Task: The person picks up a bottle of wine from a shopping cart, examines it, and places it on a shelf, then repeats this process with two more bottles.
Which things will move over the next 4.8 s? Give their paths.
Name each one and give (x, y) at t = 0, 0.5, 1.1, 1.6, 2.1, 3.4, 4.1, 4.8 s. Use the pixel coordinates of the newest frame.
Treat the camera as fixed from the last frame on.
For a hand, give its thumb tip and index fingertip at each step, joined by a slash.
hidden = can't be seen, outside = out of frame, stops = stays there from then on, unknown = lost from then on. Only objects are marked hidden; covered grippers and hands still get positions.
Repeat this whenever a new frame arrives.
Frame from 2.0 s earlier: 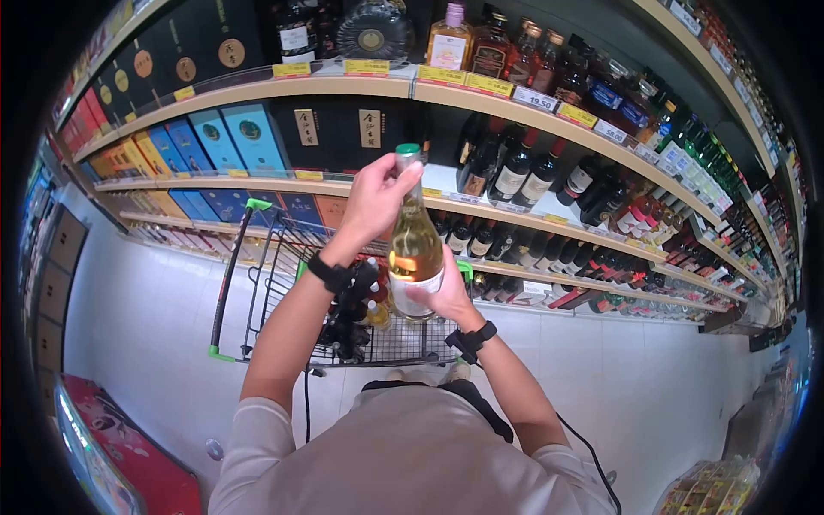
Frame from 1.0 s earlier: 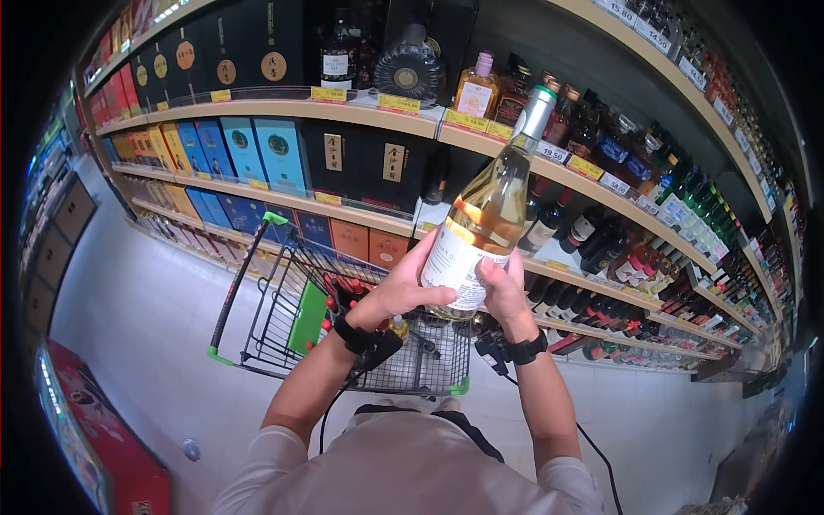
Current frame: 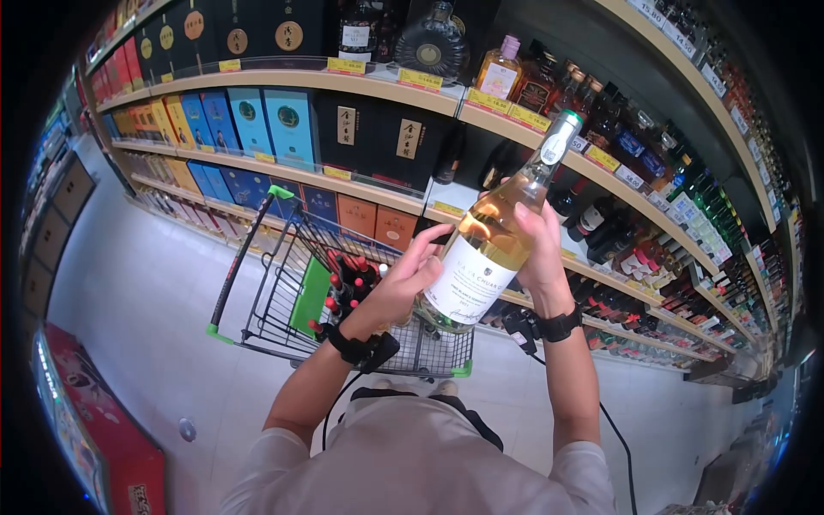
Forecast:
white wine bottle with green cap: (493, 238) (476, 241) (501, 260) (571, 307) (647, 369) (702, 349) (710, 324) (717, 321)
left hand: (440, 257)/(450, 230) (435, 258)/(457, 245) (454, 261)/(492, 270) (528, 300)/(549, 317) (627, 359)/(643, 386) (686, 340)/(689, 351) (690, 320)/(702, 336) (699, 321)/(707, 333)
right hand: (516, 205)/(506, 184) (517, 174)/(483, 176) (537, 184)/(513, 187) (609, 253)/(589, 247) (691, 330)/(675, 326) (734, 332)/(725, 325) (735, 300)/(730, 296) (737, 303)/(733, 291)

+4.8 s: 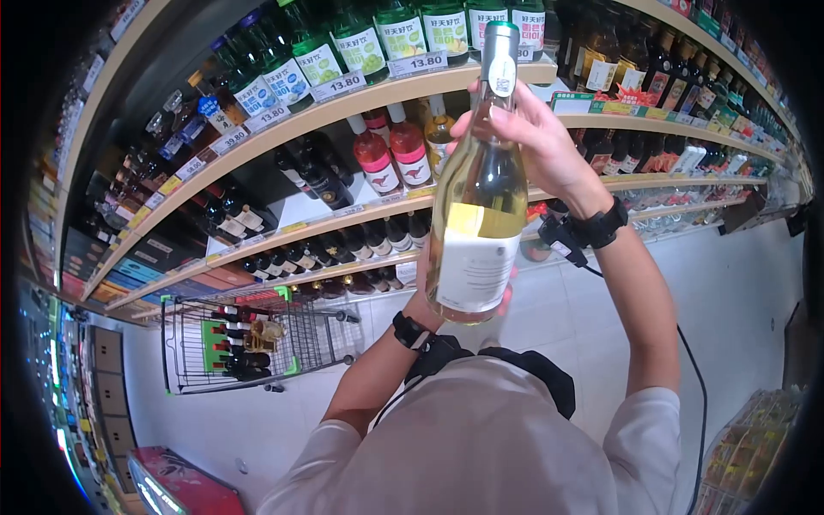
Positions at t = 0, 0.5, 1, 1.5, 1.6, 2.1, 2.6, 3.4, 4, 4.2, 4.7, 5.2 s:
white wine bottle with green cap: (482, 200) (520, 223) (535, 230) (529, 229) (528, 224) (519, 191) (529, 143) (516, 129) (511, 137) stops
left hand: (437, 225)/(506, 235) (474, 226)/(512, 231) (517, 251)/(530, 246) (532, 282)/(513, 233) (524, 278)/(505, 226) (489, 235)/(481, 193) (477, 168)/(479, 147) (472, 154)/(479, 124) stops
right hand: (491, 108)/(469, 88) (539, 156)/(529, 137) (555, 154)/(545, 156) (550, 170)/(541, 165) (547, 166)/(541, 166) (526, 145)/(530, 156) (524, 111)/(528, 122) (507, 101)/(511, 104) (502, 103)/(506, 107) (500, 95)/(509, 95) (509, 144)/(530, 120) (509, 152)/(532, 126)

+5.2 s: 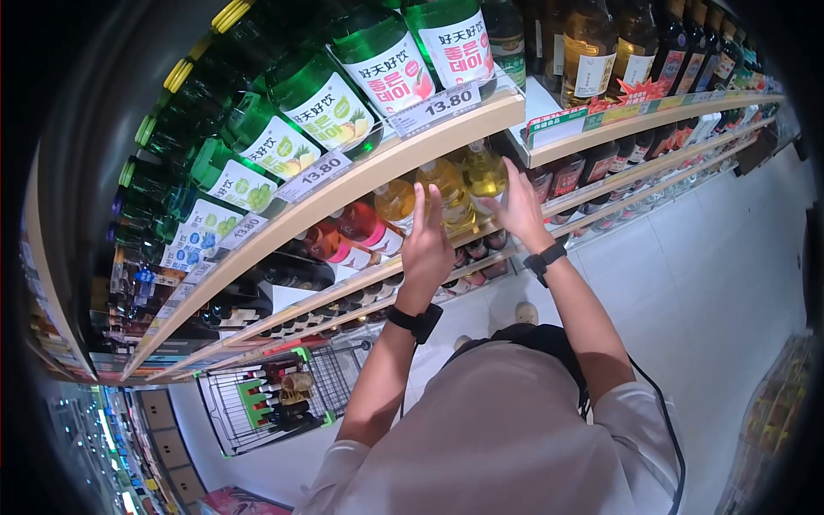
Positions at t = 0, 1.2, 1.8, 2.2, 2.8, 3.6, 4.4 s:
left hand: (437, 230)/(432, 185) (413, 329)/(418, 318) (421, 385)/(427, 376) (422, 434)/(418, 421) (373, 481)/(366, 473) (313, 513)/(306, 508) (271, 486)/(268, 483)
right hand: (486, 201)/(509, 158) (486, 289)/(483, 294) (528, 341)/(522, 337) (501, 364)/(497, 362) (426, 410)/(421, 407) (338, 460)/(340, 456) (291, 403)/(291, 393)

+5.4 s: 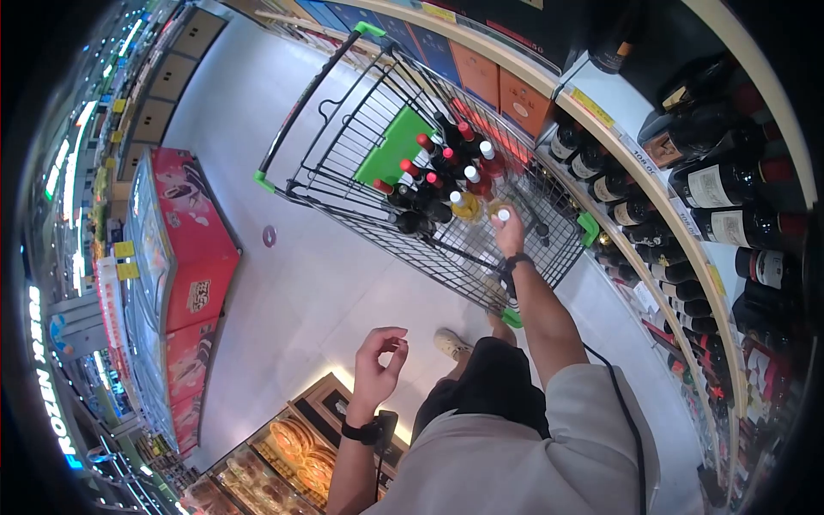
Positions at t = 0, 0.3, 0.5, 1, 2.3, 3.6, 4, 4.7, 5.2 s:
white wine bottle with white cap and yellow label: (500, 214) (506, 229) (509, 226) (496, 236) (348, 350) (376, 432) (365, 450) (387, 466) (531, 510)
left hand: (404, 345)/(404, 333) (393, 345)/(393, 333) (380, 332)/(382, 320) (387, 309)/(390, 283) (217, 349)/(333, 420) (275, 453)/(295, 404) (321, 497)/(268, 442) (261, 459)/(354, 501) outside
right hand: (493, 218)/(500, 207) (501, 224)/(510, 218) (506, 226)/(516, 220) (493, 235)/(527, 221) (182, 471)/(156, 394) outside/(212, 507) outside outside outside

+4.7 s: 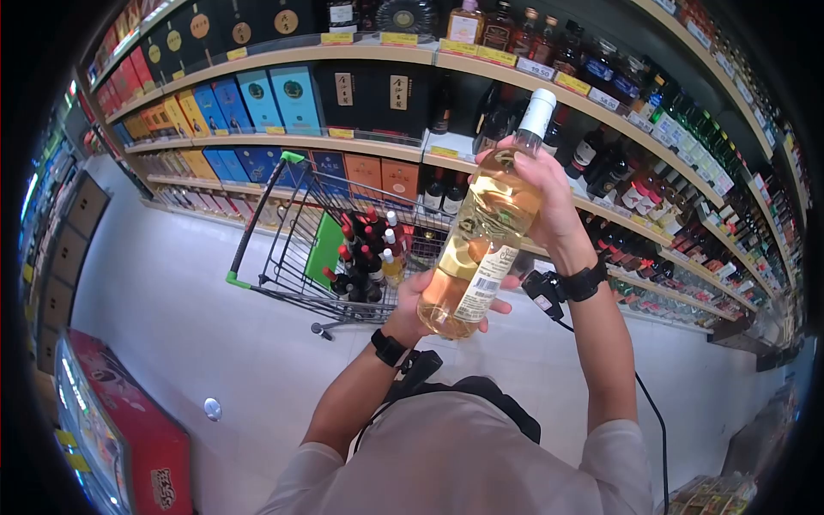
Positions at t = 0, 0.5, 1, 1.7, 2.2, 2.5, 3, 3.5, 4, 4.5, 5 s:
white wine bottle with white cap and yellow label: (487, 232) (595, 260) (680, 322) (702, 337) (706, 312) (703, 292) (708, 267) (685, 261) (679, 237) (683, 227) (686, 226)
left hand: (426, 266)/(496, 253) (570, 263)/(584, 268) (668, 308)/(677, 331) (691, 336)/(684, 341) (700, 303)/(704, 328) (692, 294)/(687, 293) (705, 289)/(698, 266) (689, 286)/(687, 266) (687, 261)/(683, 243) (693, 249)/(683, 231) (695, 247)/(686, 230)
right hand: (518, 158)/(501, 148) (633, 205)/(614, 195) (717, 285)/(703, 269) (733, 317)/(725, 312) (724, 292)/(719, 289) (724, 274)/(719, 272) (721, 248)/(714, 243) (711, 243)/(704, 240) (670, 241)/(673, 232) (662, 236)/(664, 224) (662, 231)/(663, 218)

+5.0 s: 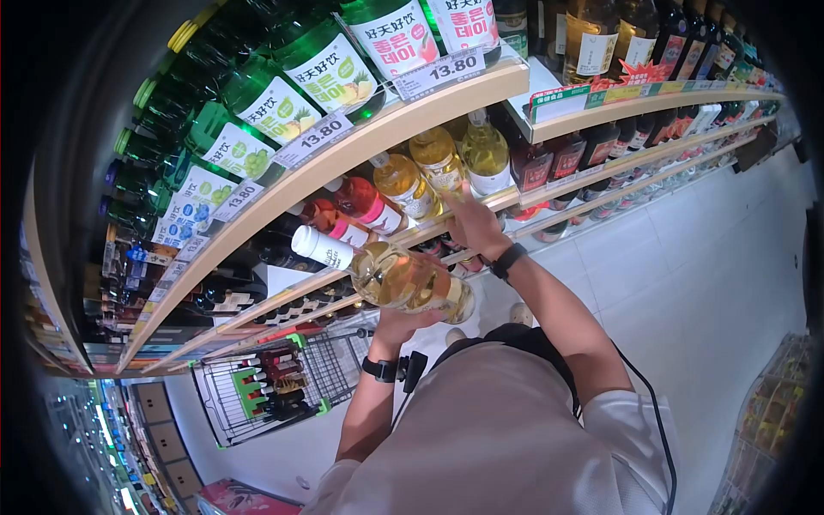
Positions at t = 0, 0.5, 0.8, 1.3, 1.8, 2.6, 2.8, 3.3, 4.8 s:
white wine bottle with white cap and yellow label: (397, 278) (401, 288) (399, 296) (389, 308) (370, 316) (350, 319) (347, 324) (337, 328) (491, 242)
white wine bottle with white cap and yellow label: (404, 185) (404, 185) (404, 185) (404, 185) (402, 185) (396, 172) (396, 168) stops
left hand: (441, 316)/(427, 260) (445, 328)/(430, 269) (445, 335)/(429, 276) (437, 343)/(418, 289) (414, 350)/(399, 298) (389, 357)/(379, 304) (385, 361)/(373, 307) (372, 363)/(359, 315) (492, 309)/(470, 251)
right hand: (455, 219)/(445, 192) (448, 201)/(436, 177) (443, 195)/(432, 168) (443, 191)/(436, 174) (427, 235)/(417, 223) (414, 205)/(400, 193) (407, 195)/(399, 186) (414, 209)/(409, 192) (474, 248)/(493, 206)

